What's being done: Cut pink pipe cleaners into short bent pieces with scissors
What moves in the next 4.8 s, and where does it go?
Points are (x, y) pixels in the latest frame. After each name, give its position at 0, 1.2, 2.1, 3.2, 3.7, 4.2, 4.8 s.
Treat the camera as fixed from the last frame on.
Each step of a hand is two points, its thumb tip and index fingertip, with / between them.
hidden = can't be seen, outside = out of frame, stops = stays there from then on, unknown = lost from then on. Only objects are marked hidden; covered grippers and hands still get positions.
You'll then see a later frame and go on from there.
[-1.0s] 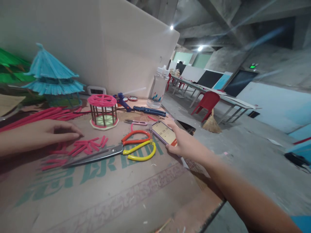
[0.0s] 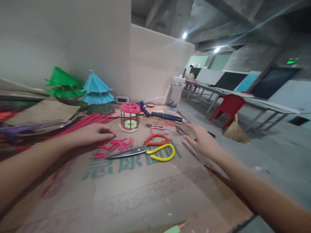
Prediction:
smartphone in a lilac case: (184, 131) (191, 139) stops
left hand: (115, 136)/(115, 138) (88, 122)/(92, 122) (107, 136)/(108, 135) (108, 132)/(111, 135) (121, 140)/(118, 143) (126, 144)/(126, 147) (82, 113)/(87, 115)
right hand: (184, 136)/(183, 125) (133, 144)/(129, 144) (132, 144)/(129, 145) (132, 144)/(129, 146) (130, 143)/(128, 141) (131, 143)/(126, 144) (130, 143)/(129, 147)

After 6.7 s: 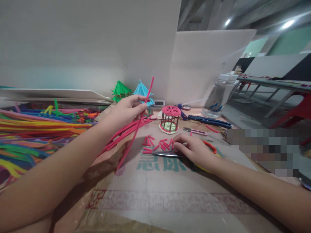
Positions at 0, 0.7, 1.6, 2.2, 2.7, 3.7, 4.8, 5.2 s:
long pink pipe cleaner: (138, 127) (148, 103) (149, 116) (134, 104) (127, 105) (153, 104) (156, 91) (138, 88)
left hand: (149, 105)/(148, 104) (150, 94)/(151, 97) (161, 146)/(164, 149) (166, 153)/(167, 155) (158, 137)/(157, 141) (158, 138)/(158, 142) (159, 139)/(159, 143) (159, 140)/(158, 147)
right hand: (174, 143)/(173, 147) (160, 154)/(167, 155) (159, 144)/(159, 146) (158, 144)/(157, 146) (161, 136)/(161, 140) (157, 143)/(156, 150) (156, 144)/(156, 150) (157, 146)/(158, 154)

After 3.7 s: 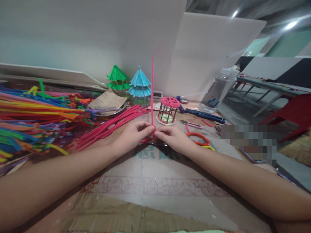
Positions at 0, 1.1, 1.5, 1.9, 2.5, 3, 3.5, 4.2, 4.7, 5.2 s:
long pink pipe cleaner: (153, 93) (157, 78) (138, 73) (145, 101) (147, 101) (146, 91) (146, 92) (146, 94) (153, 87) (146, 100)
left hand: (156, 127)/(155, 132) (156, 129)/(156, 133) (157, 130)/(155, 136) (156, 128)/(154, 133) (158, 130)/(157, 135) (158, 131)/(157, 136) (157, 132)/(156, 136) (158, 133)/(157, 138) (159, 135)/(158, 140) (158, 131)/(156, 136)
right hand: (154, 133)/(153, 139) (154, 134)/(153, 140) (154, 136)/(155, 143) (153, 138)/(153, 141) (153, 138)/(159, 138) (155, 137)/(161, 135) (155, 138)/(160, 136) (159, 129)/(158, 130) (157, 132)/(158, 133) (154, 141)/(157, 133)

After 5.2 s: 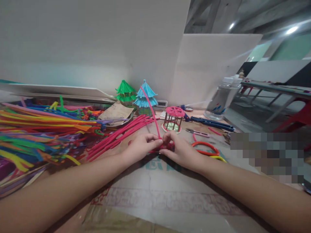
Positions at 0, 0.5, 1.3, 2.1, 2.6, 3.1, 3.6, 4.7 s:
long pink pipe cleaner: (152, 111) (156, 106) (156, 104) (184, 80) (186, 73) (176, 100) (156, 114) (159, 110)
left hand: (164, 141)/(162, 145) (165, 143)/(161, 149) (165, 143)/(163, 148) (166, 148)/(168, 152) (165, 148)/(168, 151) (167, 147)/(167, 150) (165, 142)/(163, 145) (166, 143)/(165, 149)
right hand: (161, 151)/(163, 143) (161, 151)/(162, 140) (160, 147)/(162, 140) (163, 142)/(166, 145) (164, 139)/(166, 142) (165, 136)/(164, 136) (161, 149)/(158, 131) (162, 144)/(164, 134)

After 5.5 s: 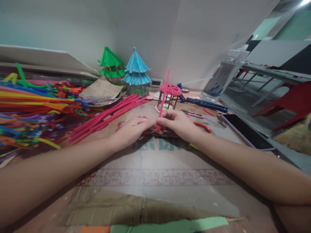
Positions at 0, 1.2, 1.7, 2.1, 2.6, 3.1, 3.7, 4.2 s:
long pink pipe cleaner: (164, 99) (171, 79) (182, 67) (168, 94) (170, 78) (172, 86) (206, 41) (171, 58)
left hand: (156, 121)/(160, 132) (161, 132)/(160, 135) (157, 129)/(162, 132) (161, 132)/(160, 134) (161, 132)/(160, 136) (160, 132)/(159, 134) (157, 129)/(159, 129) (156, 129)/(159, 129)
right hand: (155, 120)/(161, 123) (155, 121)/(161, 124) (158, 119)/(164, 122) (156, 120)/(161, 123) (154, 122)/(161, 125) (156, 119)/(163, 123) (166, 109)/(171, 112) (164, 114)/(168, 117)

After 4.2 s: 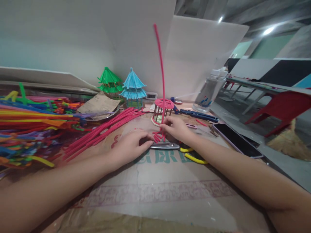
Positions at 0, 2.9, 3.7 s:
long pink pipe cleaner: (163, 78) (156, 90) (143, 99)
right hand: (159, 126)/(163, 128) (150, 136)/(156, 139) (149, 133)/(153, 137)

